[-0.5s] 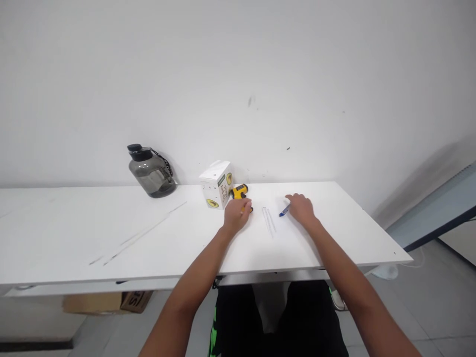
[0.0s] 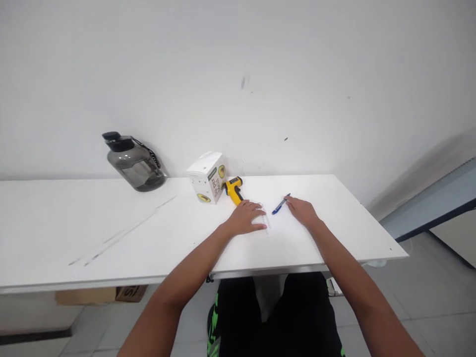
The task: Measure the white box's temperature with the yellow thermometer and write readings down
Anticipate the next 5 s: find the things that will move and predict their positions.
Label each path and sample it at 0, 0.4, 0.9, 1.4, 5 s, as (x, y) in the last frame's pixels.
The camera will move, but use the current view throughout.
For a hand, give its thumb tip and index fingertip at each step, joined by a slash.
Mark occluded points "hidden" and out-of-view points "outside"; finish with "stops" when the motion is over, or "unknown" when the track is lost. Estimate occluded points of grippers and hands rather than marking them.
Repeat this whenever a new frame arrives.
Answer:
blue pen: (280, 204) (274, 202) (286, 223) (287, 220) (290, 217)
left hand: (266, 228)/(266, 216) (263, 220)/(265, 215) (261, 217)/(265, 215) (261, 217)/(265, 215) unknown
right hand: (289, 203)/(284, 199) (288, 203)/(285, 202) (271, 217)/(271, 215) (272, 224)/(271, 228) (275, 222)/(276, 226)

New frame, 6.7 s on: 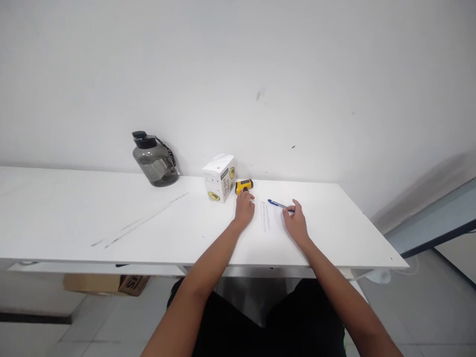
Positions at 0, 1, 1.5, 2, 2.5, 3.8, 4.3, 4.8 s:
yellow infrared thermometer: (244, 187) (273, 193) (285, 193) (278, 194) (266, 198) stops
white box with avocado print: (220, 178) (220, 178) (220, 178) (220, 175) (226, 173) (253, 169) stops
left hand: (249, 203)/(255, 200) (252, 197)/(255, 195) (242, 190)/(240, 189) (230, 195)/(204, 186) (236, 190)/(220, 186) (254, 195)/(243, 180) stops
right hand: (285, 208)/(291, 199) (263, 198)/(264, 186) (270, 197)/(273, 192) (265, 198)/(266, 199) (256, 204)/(260, 204) stops

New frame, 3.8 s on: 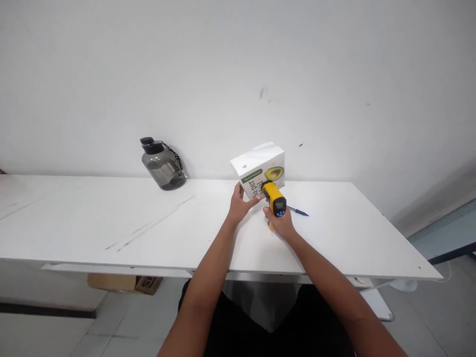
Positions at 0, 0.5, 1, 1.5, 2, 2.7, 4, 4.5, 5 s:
yellow infrared thermometer: (274, 200) (276, 199) (276, 199) (277, 199) (277, 199) (280, 196) (254, 208) (246, 216) (242, 210)
white box with avocado print: (259, 171) (261, 170) (263, 171) (263, 170) (263, 170) (247, 173) hidden (232, 177) (235, 178)
left hand: (260, 197)/(249, 182) (260, 198)/(248, 181) (261, 198)/(249, 181) (261, 198)/(249, 182) (261, 198)/(248, 181) (252, 194)/(237, 186) unknown
right hand: (264, 208)/(266, 209) (265, 207)/(268, 208) (265, 207)/(268, 209) (266, 207)/(269, 209) (266, 206)/(271, 206) (271, 199)/(282, 193) (255, 223)/(256, 208) (246, 229)/(245, 214) (284, 202)/(279, 197)

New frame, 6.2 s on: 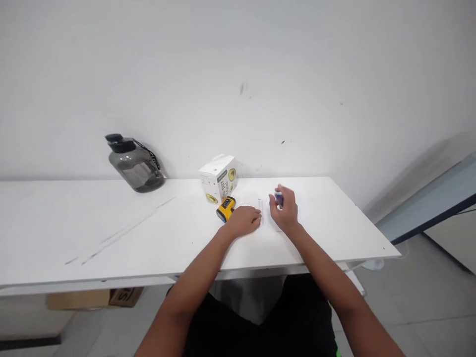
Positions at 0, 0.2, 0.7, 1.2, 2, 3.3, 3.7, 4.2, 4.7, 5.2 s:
blue pen: (279, 198) (287, 217) (278, 218) (276, 219) (276, 219) (277, 218) (276, 218) (279, 218) (269, 215) (266, 204)
left hand: (260, 219)/(261, 221) (258, 219)/(263, 218) (258, 218)/(259, 222) (260, 217)/(257, 223) (262, 218)/(258, 224) (262, 217)/(258, 224) (262, 218)/(258, 223) (261, 211)/(261, 209) (244, 200)/(239, 194) (243, 200)/(240, 197)
right hand: (271, 198)/(274, 186) (279, 207)/(269, 205) (264, 217)/(270, 225) (264, 218)/(270, 226) (265, 220)/(271, 227) (267, 217)/(273, 225) (266, 218)/(272, 226) (266, 211)/(269, 218) (272, 210)/(274, 202) (273, 209)/(273, 203)

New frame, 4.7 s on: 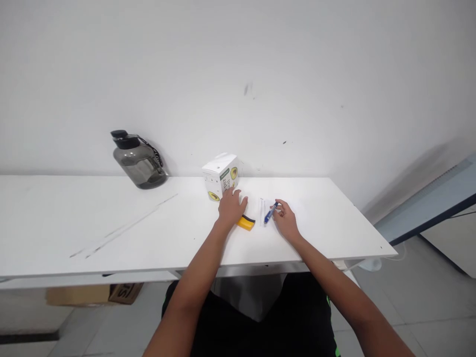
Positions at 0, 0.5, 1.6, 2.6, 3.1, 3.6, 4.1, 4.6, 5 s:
blue pen: (271, 212) (271, 202) (272, 194) stops
yellow infrared thermometer: (242, 219) (242, 219) (243, 223) (246, 222) (247, 216) (243, 201) (264, 194) (269, 198) (263, 195)
white box with avocado print: (221, 176) (221, 176) (221, 176) (221, 176) (221, 176) (221, 176) (221, 174) (227, 178) (235, 177)
left hand: (245, 198)/(241, 193) (244, 199)/(242, 196) (247, 204)/(243, 200) (242, 202)/(241, 195) (245, 198)/(240, 188) (246, 193)/(236, 181) (230, 188)/(202, 183) (232, 188)/(218, 187) (234, 186)/(229, 182)
right hand: (273, 209)/(275, 201) (274, 207)/(274, 202) (271, 208)/(275, 196) (271, 209)/(270, 204) (259, 218)/(255, 209) (251, 213)/(249, 195) (254, 201)/(261, 196) (269, 189)/(265, 195) (256, 196)/(256, 194)

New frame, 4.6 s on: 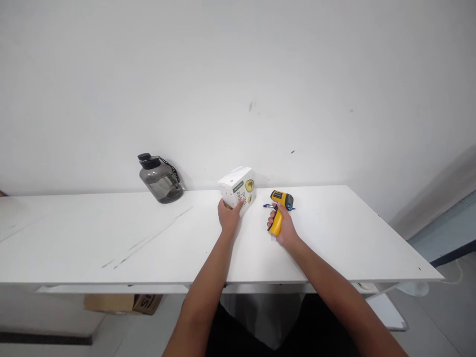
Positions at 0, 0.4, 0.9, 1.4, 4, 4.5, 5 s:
yellow infrared thermometer: (279, 209) (272, 207) (267, 208) (267, 209) hidden hidden hidden
white box with avocado print: (237, 189) (245, 188) (254, 189) (255, 188) (235, 188) stops
left hand: (242, 200)/(229, 199) (243, 198)/(239, 194) (247, 199)/(245, 193) (247, 199)/(244, 191) (238, 197)/(223, 196) stops
right hand: (279, 200)/(275, 206) (265, 208)/(266, 206) (258, 218)/(263, 217) (258, 219)/(263, 217) unknown

